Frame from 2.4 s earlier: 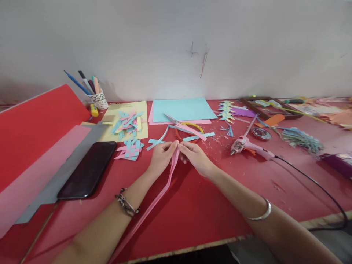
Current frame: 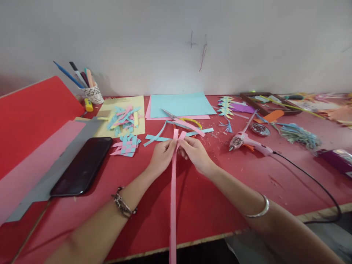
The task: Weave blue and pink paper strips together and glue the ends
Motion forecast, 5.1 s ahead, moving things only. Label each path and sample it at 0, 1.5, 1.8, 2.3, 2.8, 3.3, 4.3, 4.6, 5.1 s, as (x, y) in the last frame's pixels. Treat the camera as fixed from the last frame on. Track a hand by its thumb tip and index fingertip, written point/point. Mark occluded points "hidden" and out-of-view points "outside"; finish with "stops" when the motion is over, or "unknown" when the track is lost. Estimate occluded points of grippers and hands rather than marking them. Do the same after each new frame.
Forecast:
pink paper strip: (173, 194) (177, 186) (180, 183) (183, 170) (174, 164) (177, 159) (178, 153) (178, 150) (179, 144)
pink paper strip: (175, 135) (171, 132) (174, 132) (176, 132) (171, 129) (174, 134) stops

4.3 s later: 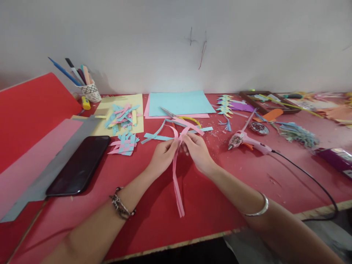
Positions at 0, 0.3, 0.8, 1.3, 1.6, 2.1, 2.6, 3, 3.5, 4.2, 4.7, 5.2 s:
pink paper strip: (177, 152) (177, 148) (178, 142) (181, 138) (180, 136) (182, 135) (179, 134) (179, 135) (183, 133) (182, 132) (185, 131) (187, 131)
pink paper strip: (175, 133) (174, 134) (174, 133) (173, 133) (173, 133) (170, 132) (173, 132) (171, 132) (172, 134) (172, 132) (174, 129) (169, 128)
left hand: (179, 139)/(178, 152) (176, 139)/(175, 151) (178, 139)/(176, 153) (178, 138)/(177, 153) (175, 138)/(174, 153) (176, 138)/(174, 151) (175, 140)/(172, 151) (176, 139)/(174, 152) (177, 139)/(176, 152) (179, 139)/(179, 155) (178, 137)/(176, 154) (174, 137)/(170, 153)

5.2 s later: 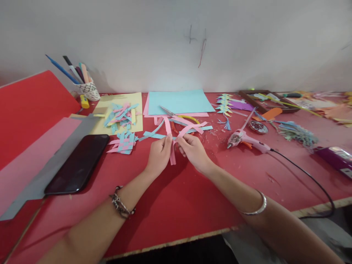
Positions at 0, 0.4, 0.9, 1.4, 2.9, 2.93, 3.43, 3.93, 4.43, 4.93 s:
pink paper strip: (186, 129) (183, 125) (189, 125) (189, 125) (189, 124) (189, 124) (189, 132) (174, 135) (183, 139) (178, 141)
pink paper strip: (168, 126) (170, 125) (174, 125) (169, 124) (164, 123) (162, 123) (150, 123) (160, 137) (159, 145) (147, 154)
left hand: (173, 135)/(169, 151) (175, 137)/(171, 153) (176, 138)/(174, 154) (174, 137)/(171, 151) (171, 132)/(171, 150) (170, 132)/(170, 149) (153, 120)/(162, 139) (176, 139)/(181, 142) (168, 134)/(170, 144) (160, 129)/(159, 141)
right hand: (178, 138)/(182, 147) (177, 137)/(181, 147) (180, 135)/(182, 145) (178, 136)/(182, 146) (176, 139)/(180, 148) (176, 140)/(180, 149) (172, 148)/(173, 156) (168, 156)/(174, 166) (182, 132)/(179, 138) (177, 139)/(169, 136)

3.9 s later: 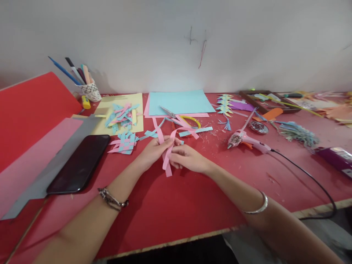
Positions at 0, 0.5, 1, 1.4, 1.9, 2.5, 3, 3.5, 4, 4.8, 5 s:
pink paper strip: (174, 135) (184, 140) (178, 141) (178, 147) (164, 159) (170, 155) (170, 158) (171, 152) (167, 147) (165, 158) (165, 155)
pink paper strip: (161, 137) (159, 145) (148, 155) (151, 139) stops
left hand: (176, 140)/(181, 143) (169, 134)/(171, 145) (160, 129)/(159, 141) (173, 162)/(173, 166) (169, 155)/(165, 165) (164, 159)/(159, 167) (165, 159)/(164, 166) (158, 151)/(159, 151) (155, 146)/(155, 148) (159, 153)/(162, 154) (158, 154)/(163, 155)
right hand: (168, 156)/(174, 166) (183, 132)/(179, 138) (178, 140)/(169, 136) (189, 129)/(182, 125) (179, 146)/(168, 149) (176, 152)/(177, 156) (169, 162)/(170, 161) (176, 150)/(185, 157) (178, 144)/(180, 152) (169, 157)/(171, 165) (170, 155)/(177, 164)

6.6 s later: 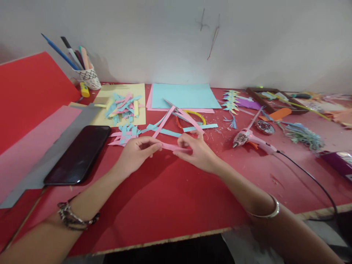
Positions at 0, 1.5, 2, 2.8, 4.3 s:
pink paper strip: (172, 147) (165, 129) (182, 125) (165, 152) (163, 171)
pink paper strip: (156, 134) (156, 134) (156, 134) (153, 135) (165, 134)
left hand: (162, 144)/(162, 149) (138, 126)/(137, 130) (152, 146)/(146, 136) (146, 141)/(150, 136) (163, 144)/(158, 149)
right hand: (174, 150)/(180, 151) (190, 130)/(195, 138) (200, 121)/(204, 133) (183, 141)/(181, 141) (166, 158)/(166, 136)

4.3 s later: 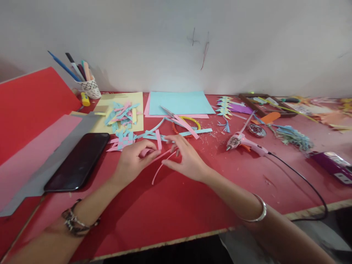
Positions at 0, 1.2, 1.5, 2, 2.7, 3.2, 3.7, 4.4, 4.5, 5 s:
pink paper strip: (157, 139) (173, 148) (163, 139) (173, 147) (157, 156) (160, 148) (157, 149) (160, 152) stops
left hand: (159, 149)/(154, 154) (158, 151)/(151, 163) (150, 145)/(145, 153) (156, 153)/(153, 161) (158, 158)/(159, 164) (151, 144)/(154, 152) (157, 147)/(160, 147) (163, 157)/(168, 151) (163, 155)/(167, 149) (162, 153)/(166, 155)
right hand: (162, 162)/(162, 141) (188, 145)/(196, 150) (195, 139)/(183, 138) (200, 124)/(196, 135) (166, 159)/(169, 162) (174, 152)/(177, 157) (171, 152)/(175, 157) (167, 154)/(170, 164) (170, 149)/(173, 163) (169, 151)/(170, 161)

